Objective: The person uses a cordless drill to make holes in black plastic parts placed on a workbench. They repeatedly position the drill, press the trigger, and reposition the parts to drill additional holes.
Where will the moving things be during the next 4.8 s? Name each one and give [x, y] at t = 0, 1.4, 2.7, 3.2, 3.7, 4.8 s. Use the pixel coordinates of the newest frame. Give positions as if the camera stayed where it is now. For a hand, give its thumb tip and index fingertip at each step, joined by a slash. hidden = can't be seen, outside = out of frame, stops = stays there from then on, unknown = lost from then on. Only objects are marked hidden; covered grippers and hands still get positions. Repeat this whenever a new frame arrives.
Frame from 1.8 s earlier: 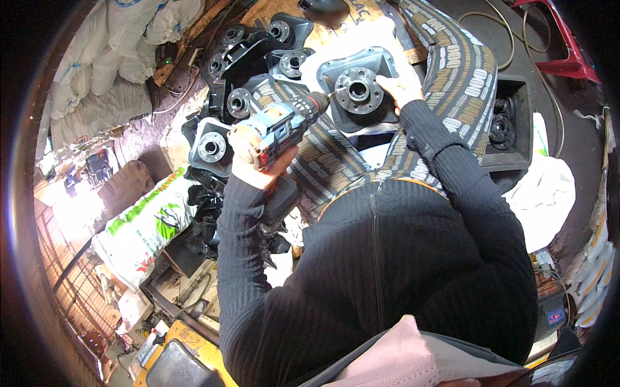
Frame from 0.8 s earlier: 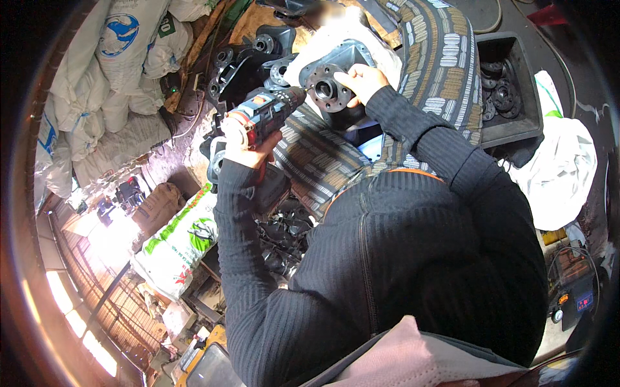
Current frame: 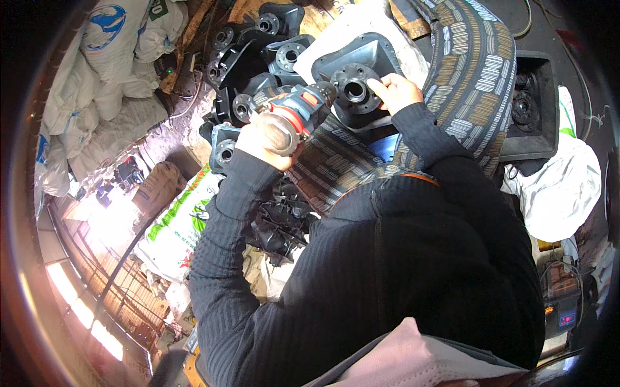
blue and red cordless drill: [295, 113] [331, 167] [301, 144] [312, 105] [318, 110] [315, 183]
left hand: [299, 142]/[287, 123] [342, 184]/[344, 161] [319, 160]/[315, 140] [309, 138]/[302, 117] [310, 138]/[308, 116] [329, 196]/[328, 178]
right hand: [368, 83]/[377, 87] [391, 85]/[373, 76] [390, 91]/[380, 79] [386, 95]/[374, 86] [398, 95]/[381, 87] [379, 108]/[369, 103]

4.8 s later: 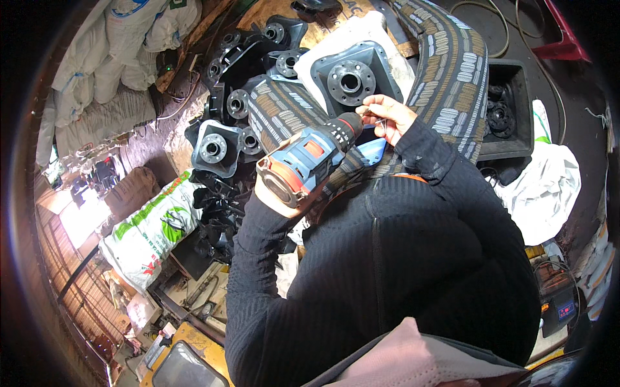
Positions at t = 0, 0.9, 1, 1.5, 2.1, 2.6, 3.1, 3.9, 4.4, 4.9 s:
blue and red cordless drill: [308, 160] [299, 142] [301, 147] [305, 150] [299, 151] [300, 155] [295, 145] [325, 150] [337, 139] [330, 179]
black plastic horn with round flange: [351, 79] [351, 79] [351, 79] [351, 79] [355, 80] [355, 82] [353, 79] [348, 84] [348, 86] [350, 63]
left hand: [321, 175]/[322, 154] [302, 159]/[301, 129] [303, 160]/[302, 129] [310, 151]/[309, 130] [318, 179]/[315, 151] [317, 182]/[323, 155] [308, 166]/[316, 140] [313, 119]/[329, 114] [356, 144]/[339, 109] [317, 185]/[306, 150]
right hand: [370, 105]/[362, 102] [383, 98]/[376, 91] [382, 94]/[376, 88] [380, 92]/[374, 90] [373, 114]/[369, 81] [374, 121]/[364, 85] [384, 99]/[380, 73] [362, 85]/[362, 83] [362, 85]/[363, 83] [381, 57]/[379, 58]

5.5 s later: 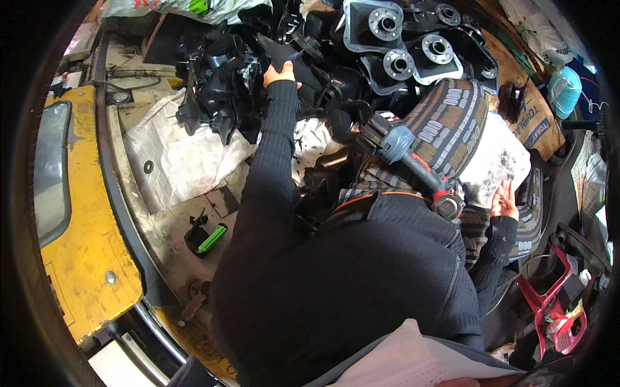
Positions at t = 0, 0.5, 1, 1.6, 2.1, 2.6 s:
black plastic horn without flange: hidden hidden [317, 184] [267, 98] [496, 163] [486, 167]
black plastic flange disc: hidden hidden hidden hidden [474, 263] [527, 269]
left hand: [290, 63]/[283, 65] [318, 137]/[314, 133] [319, 197]/[307, 196] [273, 98]/[266, 92] [485, 150]/[492, 146] [480, 135]/[486, 125]
right hand: [502, 192]/[506, 178] [519, 201]/[518, 188] [520, 208]/[519, 196] [529, 259]/[532, 248] [472, 264]/[473, 271] [514, 274]/[515, 277]

